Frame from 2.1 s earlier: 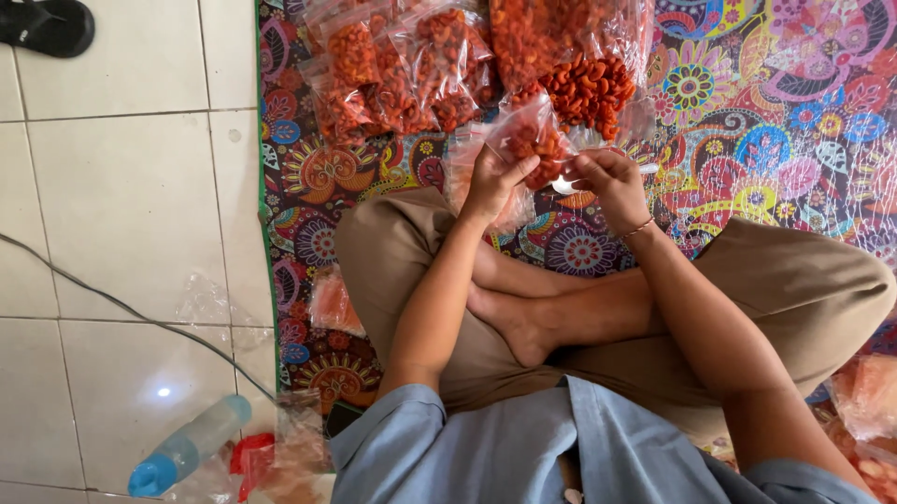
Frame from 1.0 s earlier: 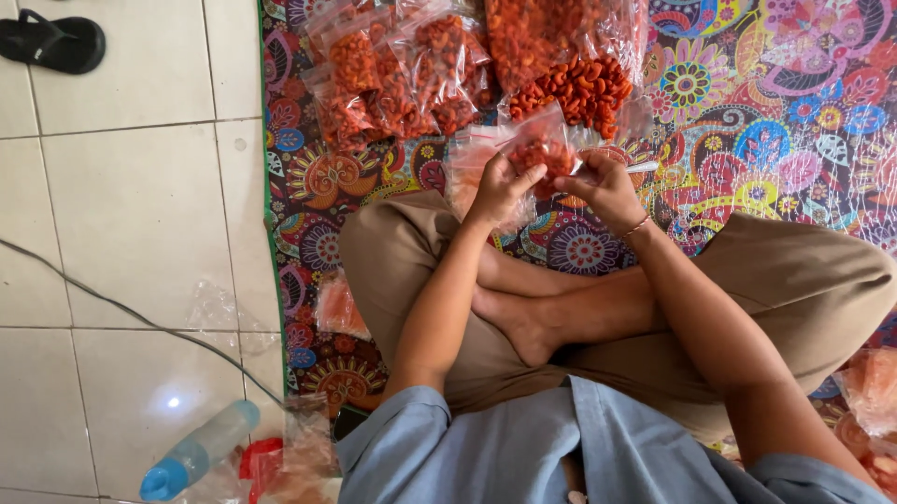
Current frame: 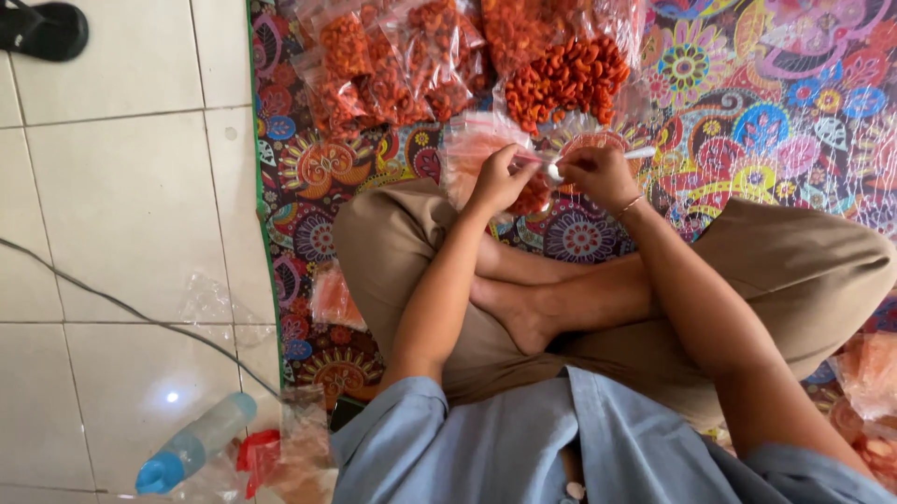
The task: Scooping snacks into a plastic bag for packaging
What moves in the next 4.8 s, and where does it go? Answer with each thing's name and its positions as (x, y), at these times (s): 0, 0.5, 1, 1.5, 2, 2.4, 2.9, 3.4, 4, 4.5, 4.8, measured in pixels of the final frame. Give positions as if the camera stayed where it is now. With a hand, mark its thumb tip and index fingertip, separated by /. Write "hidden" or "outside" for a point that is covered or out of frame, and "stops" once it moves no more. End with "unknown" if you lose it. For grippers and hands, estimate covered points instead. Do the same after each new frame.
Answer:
small zip bag full of orange snacks: (533, 182) (534, 186) (539, 188) (544, 193) (547, 191) (552, 185) (542, 177) (355, 126) (353, 141) stops
small clear zip bag: hidden hidden hidden hidden hidden hidden hidden hidden (486, 157) (529, 177) (530, 178)
left hand: (538, 166)/(533, 156) (542, 164)/(541, 157) (547, 167)/(545, 160) (548, 170)/(549, 163) (546, 169)/(546, 162) (557, 202)/(555, 175) (553, 179)/(538, 165) (366, 155)/(344, 122) (459, 149)/(457, 154) (531, 171)/(525, 147) (545, 166)/(533, 148)
right hand: (560, 168)/(562, 163) (559, 167)/(560, 160) (560, 170)/(561, 165) (556, 170)/(560, 167) (554, 169)/(560, 164) (560, 163)/(560, 154) (556, 178)/(554, 167) (558, 164)/(553, 158) (564, 164)/(565, 150) (556, 165)/(550, 149) (558, 173)/(553, 156)

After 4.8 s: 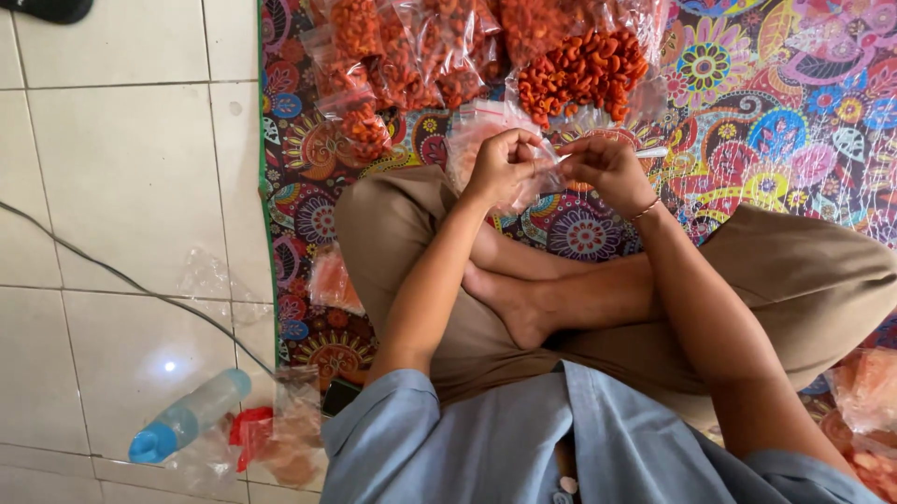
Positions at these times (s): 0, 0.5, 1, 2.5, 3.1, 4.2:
metal spoon: (612, 158) (611, 157) (608, 156) (744, 238) (833, 173) (589, 117)
small clear zip bag: (535, 174) (538, 176) (547, 173) (509, 187) (602, 329) (527, 136)
left hand: (551, 162)/(540, 143) (554, 164)/(542, 150) (575, 194)/(561, 132) (540, 195)/(519, 169) (635, 344)/(620, 304) (546, 153)/(531, 121)
right hand: (564, 170)/(560, 152) (567, 175)/(559, 169) (546, 176)/(554, 168) (782, 260)/(769, 252) outside/(873, 167) (616, 122)/(604, 116)

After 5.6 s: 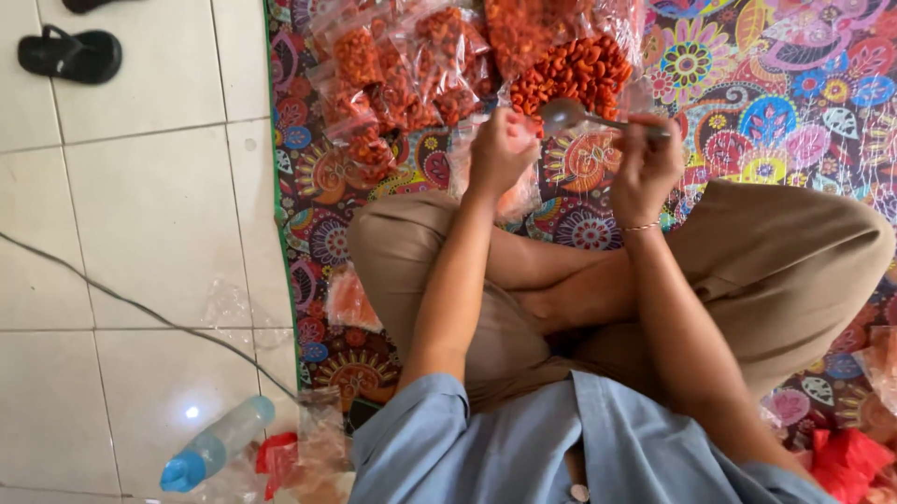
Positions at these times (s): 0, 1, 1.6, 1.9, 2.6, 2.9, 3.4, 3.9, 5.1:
metal spoon: (600, 122) (602, 141) (581, 137) (604, 133) (599, 138) (592, 143) (610, 137) (579, 136) (583, 139)
left hand: (540, 149)/(519, 123) (526, 158)/(514, 133) (533, 159)/(518, 136) (545, 158)/(518, 135) (538, 160)/(512, 136) (542, 166)/(519, 139) (537, 158)/(512, 135) (529, 158)/(504, 137) (535, 163)/(508, 143)
right hand: (635, 121)/(630, 119) (632, 140)/(625, 138) (609, 136)/(596, 137) (629, 141)/(623, 135) (636, 141)/(627, 138) (634, 135)/(618, 137) (638, 138)/(631, 132) (599, 135)/(596, 134) (614, 146)/(607, 144)

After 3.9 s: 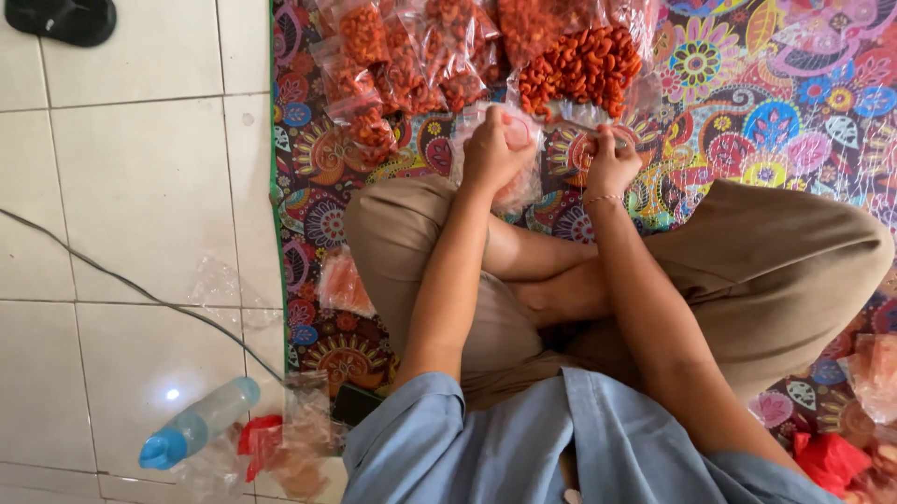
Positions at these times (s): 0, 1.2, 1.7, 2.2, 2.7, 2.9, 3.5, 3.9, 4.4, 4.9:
metal spoon: (586, 127) (589, 131) (579, 141) (595, 125) (578, 127) (581, 127) (570, 145) (627, 103) (592, 33) (587, 39)
small clear zip bag: (514, 136) (521, 141) (529, 146) (525, 145) (526, 146) (525, 147) (530, 149) (530, 140) stops
left hand: (535, 146)/(510, 124) (540, 152)/(514, 130) (545, 160)/(521, 135) (542, 158)/(519, 137) (546, 163)/(520, 142) (545, 162)/(519, 141) (549, 163)/(525, 139) (553, 157)/(530, 130) (553, 156)/(541, 137) (557, 157)/(531, 134)
right hand: (606, 127)/(603, 127) (620, 140)/(613, 138) (611, 131)/(590, 138) (624, 123)/(613, 125) (603, 129)/(597, 127) (610, 131)/(602, 129) (602, 134)/(583, 144) (648, 114)/(636, 109) (597, 42)/(583, 29) (568, 57)/(564, 49)

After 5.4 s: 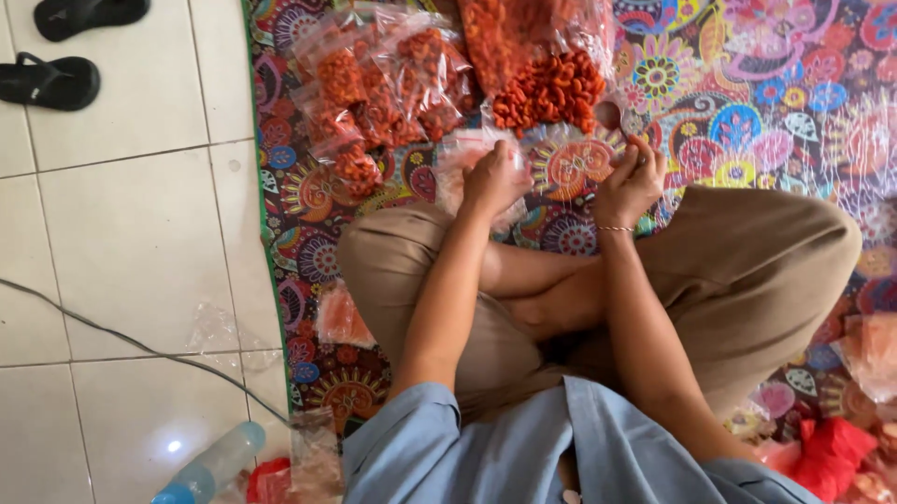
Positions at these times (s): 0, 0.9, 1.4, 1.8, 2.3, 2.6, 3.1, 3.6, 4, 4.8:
metal spoon: (626, 137) (586, 153) (591, 151) (568, 160) (603, 154) (586, 149) (572, 160) (588, 146) (569, 149) (550, 170)
small clear zip bag: (516, 167) (517, 168) (516, 166) (515, 166) (513, 167) (501, 163) (496, 167) (502, 170) (504, 166) (509, 167)
left hand: (535, 180)/(511, 158) (532, 182)/(511, 160) (534, 178)/(510, 157) (533, 181)/(510, 160) (531, 181)/(508, 161) (517, 173)/(494, 153) (511, 176)/(487, 153) (516, 183)/(494, 157) (520, 181)/(498, 160) (527, 176)/(503, 154)
right hand: (636, 146)/(632, 138) (610, 159)/(600, 157) (630, 151)/(611, 150) (604, 155)/(585, 159) (645, 144)/(629, 151) (618, 143)/(605, 146) (615, 154)/(602, 157) (610, 145)/(601, 146) (596, 147)/(586, 147) (551, 159)/(543, 169)

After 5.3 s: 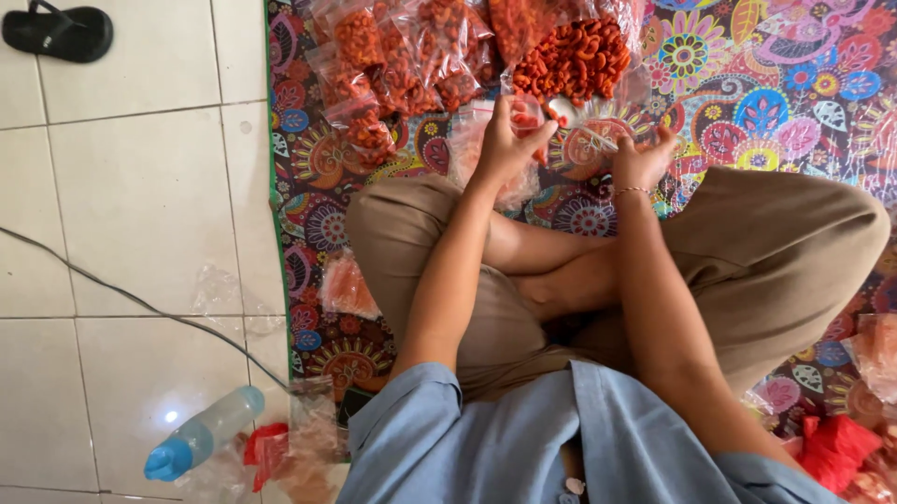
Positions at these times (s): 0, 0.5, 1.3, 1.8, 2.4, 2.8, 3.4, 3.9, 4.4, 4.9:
metal spoon: (589, 132) (592, 137) (638, 100) (595, 148) (604, 123) (597, 128) (593, 126) (595, 136) (591, 145) (622, 116)
small clear zip bag: (526, 123) (525, 122) (522, 129) (509, 130) (508, 131) (508, 131) (508, 130) (508, 131) (514, 141) (514, 143)
left hand: (552, 126)/(536, 107) (555, 132)/(520, 115) (541, 135)/(515, 119) (526, 135)/(500, 118) (527, 136)/(498, 120) (527, 135)/(497, 120) (525, 138)/(499, 122) (525, 139)/(498, 122) (531, 151)/(500, 130) (533, 158)/(505, 130)
right hand: (623, 141)/(658, 127) (618, 139)/(624, 139) (659, 102)/(660, 119) (612, 142)/(604, 146) (630, 119)/(623, 129) (615, 123)/(607, 139) (604, 128)/(587, 126) (616, 137)/(601, 139) (612, 142)/(594, 145) (644, 109)/(634, 125)

